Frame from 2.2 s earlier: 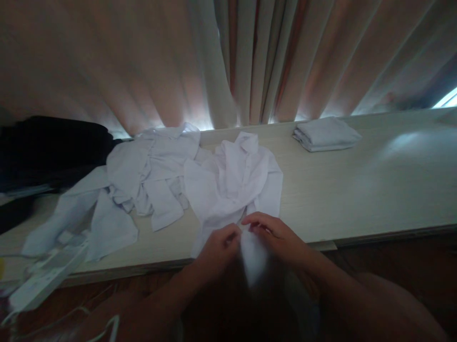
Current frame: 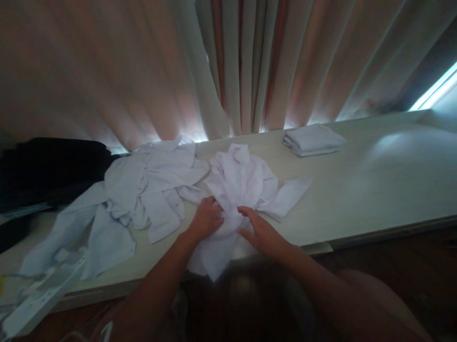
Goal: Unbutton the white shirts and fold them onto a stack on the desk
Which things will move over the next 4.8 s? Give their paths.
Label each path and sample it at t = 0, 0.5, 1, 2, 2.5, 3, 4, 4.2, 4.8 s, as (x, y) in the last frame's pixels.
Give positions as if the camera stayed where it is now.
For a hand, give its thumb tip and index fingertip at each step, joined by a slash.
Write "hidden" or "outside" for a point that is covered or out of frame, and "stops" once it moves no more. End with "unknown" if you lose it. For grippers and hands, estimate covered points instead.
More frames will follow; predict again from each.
white long-sleeved collared shirt: (234, 201) (240, 209) (246, 216) (245, 216) (240, 213) (253, 209) stops
left hand: (222, 219)/(222, 213) (225, 216)/(220, 200) (227, 211)/(226, 201) (194, 203)/(192, 190) (179, 201)/(186, 187) (224, 248)/(237, 243) (218, 229)/(216, 230) (218, 229)/(218, 231) (220, 229)/(225, 227)
right hand: (239, 229)/(239, 210) (253, 211)/(250, 213) (270, 206)/(254, 197) (246, 220)/(246, 223) (243, 214)/(243, 217) unknown

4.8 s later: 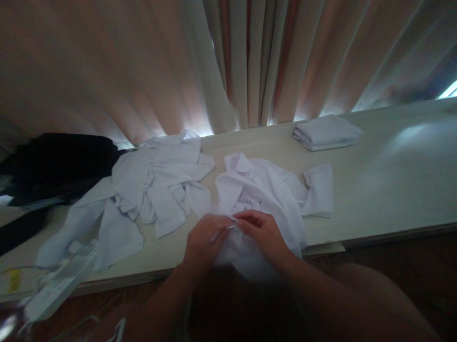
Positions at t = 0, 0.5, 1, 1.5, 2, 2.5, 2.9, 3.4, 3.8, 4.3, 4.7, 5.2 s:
left hand: (227, 228)/(232, 225) (227, 224)/(227, 226) (229, 230)/(228, 230) (233, 229)/(232, 231) (235, 231)/(232, 233) (232, 231)/(230, 235) (227, 228)/(224, 231) (229, 230)/(223, 234) (234, 237)/(226, 242) (240, 241)/(238, 251) (244, 242)/(241, 251) (245, 241)/(231, 253)
right hand: (236, 221)/(234, 219) (234, 229)/(231, 225) (234, 229)/(231, 232) (236, 232)/(231, 229) (241, 230)/(243, 242) (239, 228)/(238, 237) (234, 226)/(232, 231) (232, 231)/(229, 229) (236, 237)/(234, 232) (244, 238)/(244, 234) (250, 241)/(251, 234) (251, 242)/(253, 235)

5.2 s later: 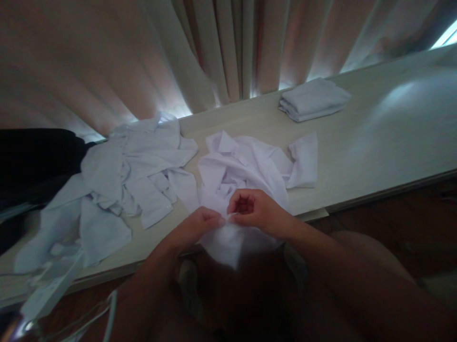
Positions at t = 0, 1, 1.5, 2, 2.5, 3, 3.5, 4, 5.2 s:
white long-sleeved collared shirt: (243, 184) (238, 193) (238, 196) (231, 200) (236, 201) (236, 190) (234, 184) (234, 179) (238, 178)
right hand: (230, 221)/(233, 214) (267, 170)/(266, 162) (276, 175)/(281, 167) (255, 148)/(248, 143) (241, 150)/(236, 148) (248, 144)/(246, 144) (237, 145)/(241, 147) (237, 139)/(238, 142) (239, 143)/(236, 136)

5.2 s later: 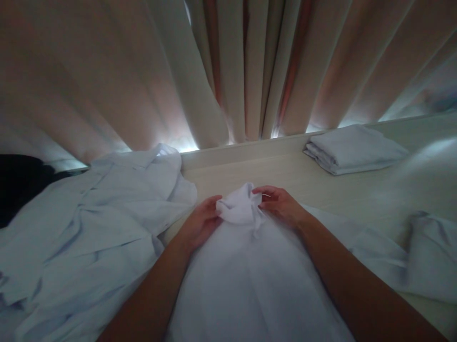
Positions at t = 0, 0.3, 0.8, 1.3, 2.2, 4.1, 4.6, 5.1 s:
white long-sleeved collared shirt: (256, 277) (253, 280) (250, 282) (248, 281) (249, 281) (260, 287) (271, 311) (271, 314)
left hand: (221, 210)/(221, 198) (217, 216)/(226, 203) (212, 214)/(213, 216) (220, 216)/(224, 212) (218, 209)/(214, 206) (207, 323)/(210, 284) outside/(213, 297) outside
right hand: (259, 207)/(255, 193) (263, 207)/(252, 197) (256, 217)/(266, 212) (257, 213)/(244, 206) (254, 203)/(260, 204) unknown

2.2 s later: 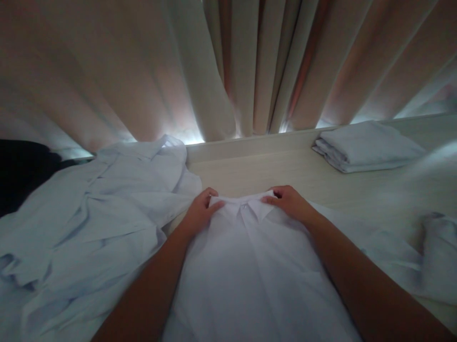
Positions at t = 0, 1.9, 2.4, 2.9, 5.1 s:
white long-sleeved collared shirt: (254, 276) (264, 281) (277, 306) (276, 309) (277, 303)
left hand: (224, 202)/(220, 200) (212, 314)/(215, 276) outside/(217, 288) outside/(266, 340) outside

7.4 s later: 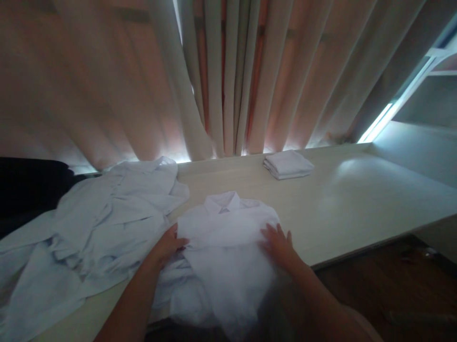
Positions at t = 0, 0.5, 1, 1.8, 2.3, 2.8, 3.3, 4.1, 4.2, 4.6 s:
left hand: (190, 240)/(190, 226) (186, 234)/(185, 224) (191, 217)/(191, 213) (183, 220)/(185, 219) (193, 230)/(188, 217) (185, 234)/(182, 231) (188, 233)/(187, 231) (195, 231)/(190, 227) (195, 230)/(190, 228) (184, 234)/(185, 234)
right hand: (261, 241)/(261, 229) (253, 231)/(257, 218) (257, 214)/(261, 217) (276, 210)/(284, 210) (264, 223)/(266, 213) (250, 252)/(253, 233) (250, 252)/(255, 230) (257, 245)/(264, 227) (257, 245)/(263, 227) (253, 242)/(259, 225)

